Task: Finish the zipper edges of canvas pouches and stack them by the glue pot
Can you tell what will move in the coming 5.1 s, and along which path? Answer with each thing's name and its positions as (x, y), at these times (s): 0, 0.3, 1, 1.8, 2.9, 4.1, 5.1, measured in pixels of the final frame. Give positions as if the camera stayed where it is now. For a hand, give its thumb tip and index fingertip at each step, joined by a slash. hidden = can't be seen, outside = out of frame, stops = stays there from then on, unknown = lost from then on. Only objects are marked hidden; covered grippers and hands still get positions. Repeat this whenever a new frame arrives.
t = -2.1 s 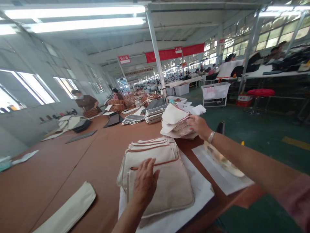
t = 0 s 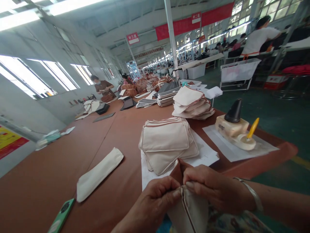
cream canvas pouch with brown trim: (186, 204) (189, 200) (195, 201) (196, 206) (200, 202) (191, 208) (200, 203)
left hand: (182, 192)/(181, 202) (186, 191)/(182, 197) (185, 188)/(185, 196) (197, 195)/(193, 205) (188, 187)/(188, 201) (166, 205)/(160, 214) (201, 188)/(189, 186)
right hand: (187, 184)/(194, 196) (188, 182)/(197, 192) (190, 188)/(189, 187) unknown

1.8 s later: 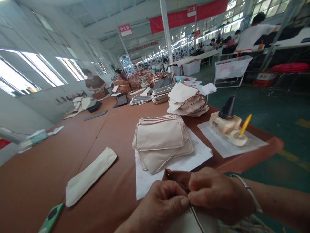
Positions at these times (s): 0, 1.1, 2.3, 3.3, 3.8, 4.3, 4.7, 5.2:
cream canvas pouch with brown trim: (190, 212) (194, 208) (184, 215) (194, 209) (190, 196) (192, 196) (193, 198) (193, 199)
left hand: (191, 201)/(186, 209) (182, 193)/(181, 207) (157, 215)/(152, 223) (195, 193)/(182, 189) (185, 179)/(180, 185) (183, 177)/(182, 187) (181, 180)/(182, 187) (189, 185)/(183, 188)

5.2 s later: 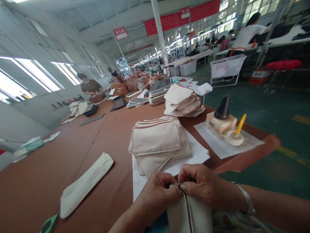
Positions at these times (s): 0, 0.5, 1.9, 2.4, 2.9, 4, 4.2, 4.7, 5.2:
cream canvas pouch with brown trim: (188, 210) (190, 217) (196, 215) (190, 215) (191, 217) (193, 221) (194, 224) (197, 223) (196, 222)
left hand: (183, 194)/(178, 197) (187, 197)/(183, 203) (184, 207)/(180, 202) (179, 202)/(181, 206) (185, 203)/(186, 206) (181, 214)/(184, 212) (181, 193)/(184, 221) (185, 223)/(178, 220) (192, 210)/(183, 225)

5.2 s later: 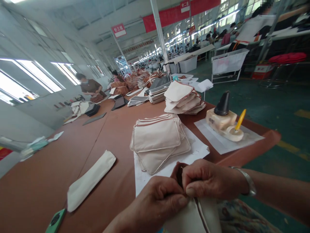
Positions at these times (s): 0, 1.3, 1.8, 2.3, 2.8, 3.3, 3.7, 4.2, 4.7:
cream canvas pouch with brown trim: (193, 210) (184, 216) (188, 217) (188, 219) (190, 223) (190, 211) (193, 211) (190, 212) (191, 212)
left hand: (188, 200)/(181, 213) (176, 210)/(170, 214) (175, 209)/(172, 214) (177, 211)/(174, 213) (180, 211)/(185, 216) (178, 207)/(176, 215) (172, 199)/(175, 195) (172, 192)/(171, 223) (177, 201)/(175, 211)
right hand: (189, 192)/(191, 198) (180, 201)/(179, 205) (184, 200)/(182, 202) (185, 199)/(182, 201) (182, 205)/(183, 206) (174, 179)/(178, 188) (177, 194)/(188, 196) (186, 205)/(190, 204) (186, 202)/(188, 201)

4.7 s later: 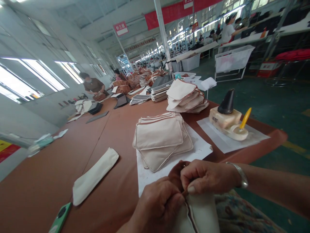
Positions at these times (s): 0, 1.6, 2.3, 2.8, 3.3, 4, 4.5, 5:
cream canvas pouch with brown trim: (194, 208) (156, 86) (177, 90) stops
cream canvas pouch with brown trim: (159, 134) (159, 134) (156, 134) (151, 153) (139, 204) (178, 205) (183, 203) (184, 202)
left hand: (180, 197)/(179, 206) (134, 149)/(129, 138) (163, 123)/(165, 124) unknown
right hand: (190, 198)/(192, 198) (171, 70)/(170, 70) (170, 107)/(168, 109) (167, 126)/(166, 123) (151, 157)/(140, 151) (178, 185)/(179, 189) (175, 180)/(181, 187) (174, 195)/(178, 188)

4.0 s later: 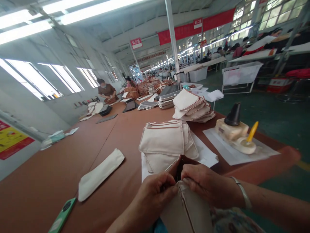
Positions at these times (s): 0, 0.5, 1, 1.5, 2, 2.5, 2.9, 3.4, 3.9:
cream canvas pouch with brown trim: (184, 204) (187, 199) (188, 198) (189, 198) (190, 199) (193, 197) (195, 200) stops
left hand: (178, 189)/(175, 196) (182, 187)/(178, 195) (184, 186)/(179, 193) (186, 187)/(182, 194) (186, 193)/(184, 195) (189, 189)/(183, 197) (190, 190)/(185, 199) (188, 199)/(187, 199) (185, 205)/(186, 202)
right hand: (186, 183)/(186, 188) (183, 178)/(188, 186) (182, 191)/(185, 187) (185, 183)/(186, 187) (193, 192)/(191, 197) (195, 176)/(188, 182) (194, 192)/(198, 197) (193, 191)/(196, 195) (195, 190)/(198, 195)

